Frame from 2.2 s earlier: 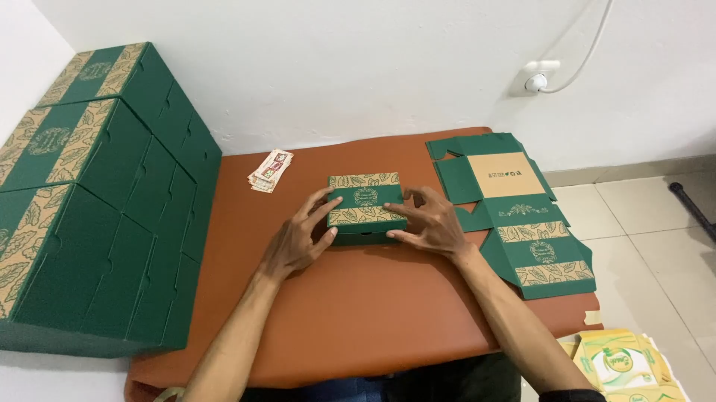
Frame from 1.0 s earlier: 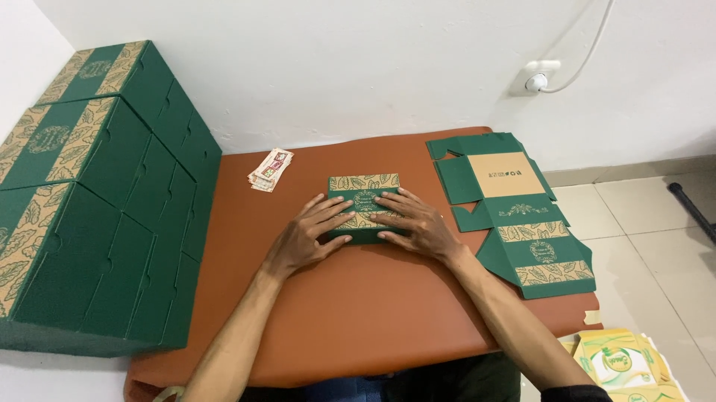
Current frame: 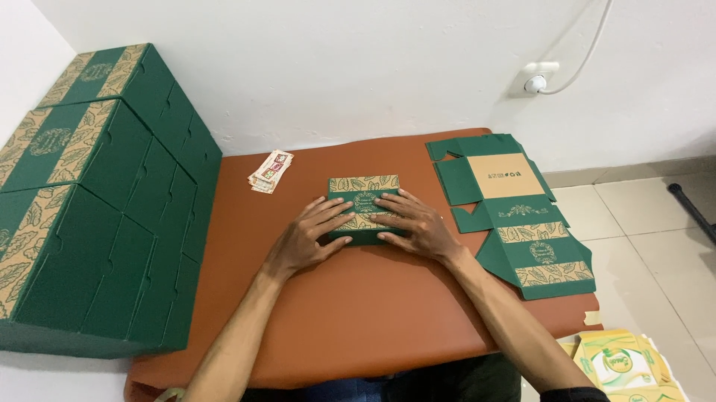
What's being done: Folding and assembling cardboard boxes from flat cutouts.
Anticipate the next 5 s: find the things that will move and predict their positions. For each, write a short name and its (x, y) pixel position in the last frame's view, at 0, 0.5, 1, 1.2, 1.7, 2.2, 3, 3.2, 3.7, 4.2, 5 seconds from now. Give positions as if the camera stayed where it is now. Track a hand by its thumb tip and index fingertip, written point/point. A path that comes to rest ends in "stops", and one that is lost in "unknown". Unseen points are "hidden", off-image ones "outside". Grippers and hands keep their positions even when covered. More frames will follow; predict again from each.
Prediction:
assembled green box with tan leaf bands: (365, 208) (365, 208) (365, 208) (365, 208) (365, 208) (365, 208) (365, 204) (358, 197) (168, 65) (66, 46) (68, 48)
left hand: (351, 237)/(357, 215) (350, 238)/(357, 215) (351, 238)/(357, 215) (351, 237)/(357, 215) (351, 238)/(357, 215) (351, 238)/(357, 215) (353, 253)/(337, 188) (350, 244)/(326, 186) (227, 118)/(120, 71) (148, 77)/(8, 45) (311, 112)/(317, 101)
right hand: (376, 232)/(368, 219) (376, 233)/(369, 220) (376, 233)/(369, 219) (376, 232)/(369, 219) (376, 232)/(369, 219) (376, 233)/(369, 219) (390, 218)/(385, 192) (393, 212)/(397, 177) (393, 207)/(391, 179) (394, 207)/(391, 183) (445, 193)/(464, 179)

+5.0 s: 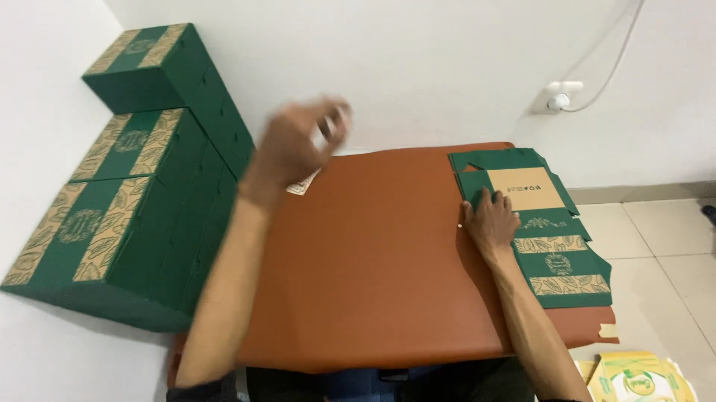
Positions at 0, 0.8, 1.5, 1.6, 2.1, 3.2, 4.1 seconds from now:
green and brown flat box cutout: (535, 224) (527, 218) (522, 212) (517, 212) (530, 218) (530, 205) (421, 160)
left hand: (346, 124)/(352, 115) (366, 215)/(365, 209) (366, 217)/(365, 210) (366, 218)/(366, 211) (366, 219)/(365, 212) (367, 220)/(365, 212) (355, 213)/(342, 232)
right hand: (465, 203)/(484, 191) (472, 192)/(480, 197) (473, 186)/(488, 187) (456, 193)/(473, 198) (484, 190)/(486, 186) (522, 164)/(531, 159) (498, 152)/(504, 139)

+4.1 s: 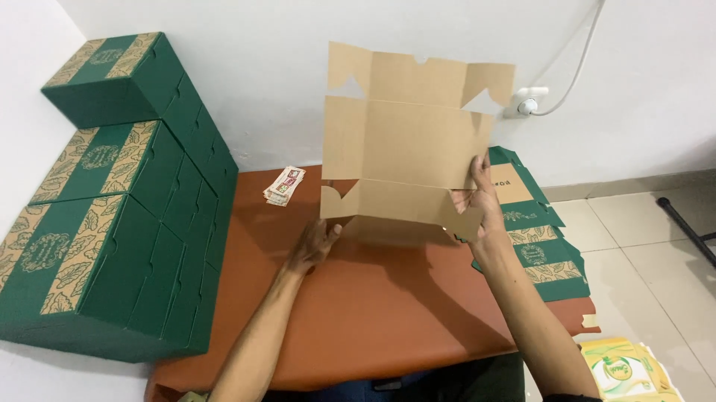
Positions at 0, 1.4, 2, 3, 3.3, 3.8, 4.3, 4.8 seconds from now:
green and brown flat box cutout: (405, 168) (376, 225) (375, 225) (379, 227) (373, 225) (373, 212) stops
pile of flat green box cutouts: (520, 218) (512, 222) (507, 222) (505, 214) stops
left hand: (341, 223)/(327, 243) (332, 224)/(324, 202) (330, 221)/(325, 203) (341, 218)/(323, 199) (334, 221)/(335, 202) (344, 231)/(331, 191) (357, 247)/(344, 214) (369, 255)/(386, 242)
right hand: (478, 156)/(482, 145) (504, 178)/(534, 177) (527, 186)/(562, 205) (416, 206)/(423, 197) (418, 215)/(416, 199) (417, 204)/(415, 190) (426, 202)/(423, 185) (401, 238)/(393, 234)

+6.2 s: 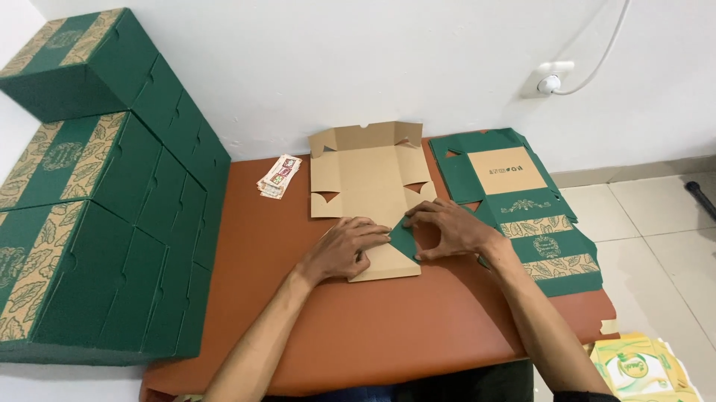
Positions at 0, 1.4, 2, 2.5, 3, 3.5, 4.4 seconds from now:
left hand: (361, 258)/(387, 242) (348, 231)/(352, 220) (339, 236)/(341, 232) (345, 268)/(345, 262) (358, 255)/(346, 240) (351, 255)/(335, 248) (370, 266)/(348, 252)
right hand: (414, 260)/(409, 228) (398, 232)/(369, 242) (397, 229)/(369, 243) (399, 230)/(370, 244) (402, 230)/(369, 225) (418, 231)/(429, 234) (388, 262)/(404, 245)

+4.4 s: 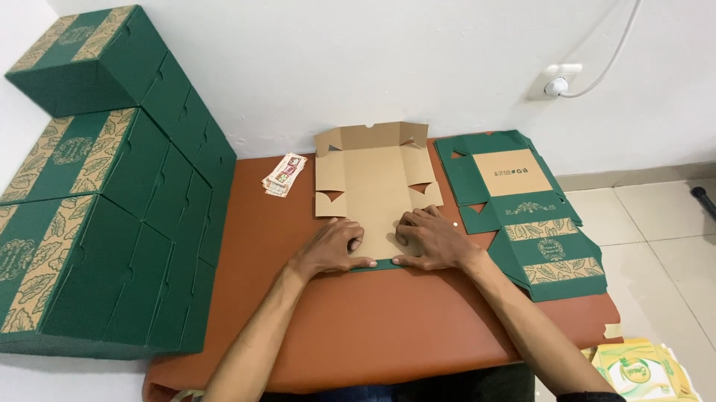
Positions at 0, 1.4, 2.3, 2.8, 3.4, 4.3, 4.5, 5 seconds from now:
left hand: (373, 266)/(352, 251) (370, 273)/(352, 251) (337, 207)/(321, 189) (365, 230)/(367, 212) (371, 230)/(372, 203) (347, 209)/(341, 194) (335, 216)/(326, 210) (374, 264)/(364, 257)
right hand: (392, 262)/(407, 246) (400, 261)/(402, 243) (400, 219)/(401, 202) (396, 222)/(398, 210) (393, 222)/(391, 209) (423, 199)/(426, 193) (423, 207)/(428, 206) (425, 197)/(431, 206)

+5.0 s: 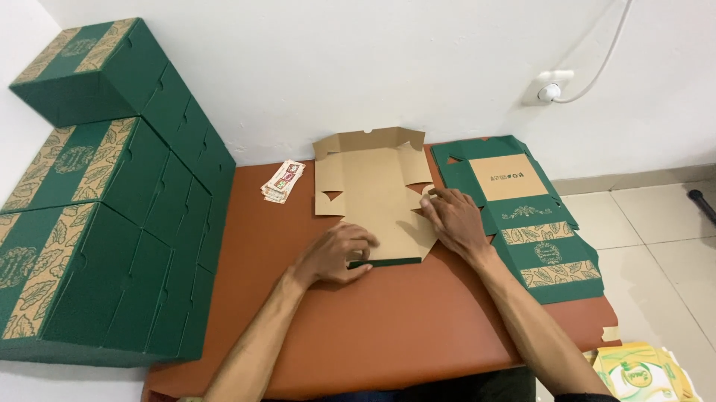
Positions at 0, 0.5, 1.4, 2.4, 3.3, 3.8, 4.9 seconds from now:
green and brown flat box cutout: (375, 201) (377, 191) (382, 196) (375, 222) stops
left hand: (371, 269)/(362, 262) (356, 227)/(335, 200) (351, 212)/(329, 187) (351, 224)/(343, 204) (367, 234)/(353, 203) (365, 235)/(348, 199) (363, 230)/(332, 179)
right hand: (422, 202)/(427, 211) (424, 209)/(421, 204) (418, 212)/(422, 189) (395, 226)/(398, 215) (395, 224)/(396, 201) (394, 230)/(401, 184) (400, 221)/(413, 173)

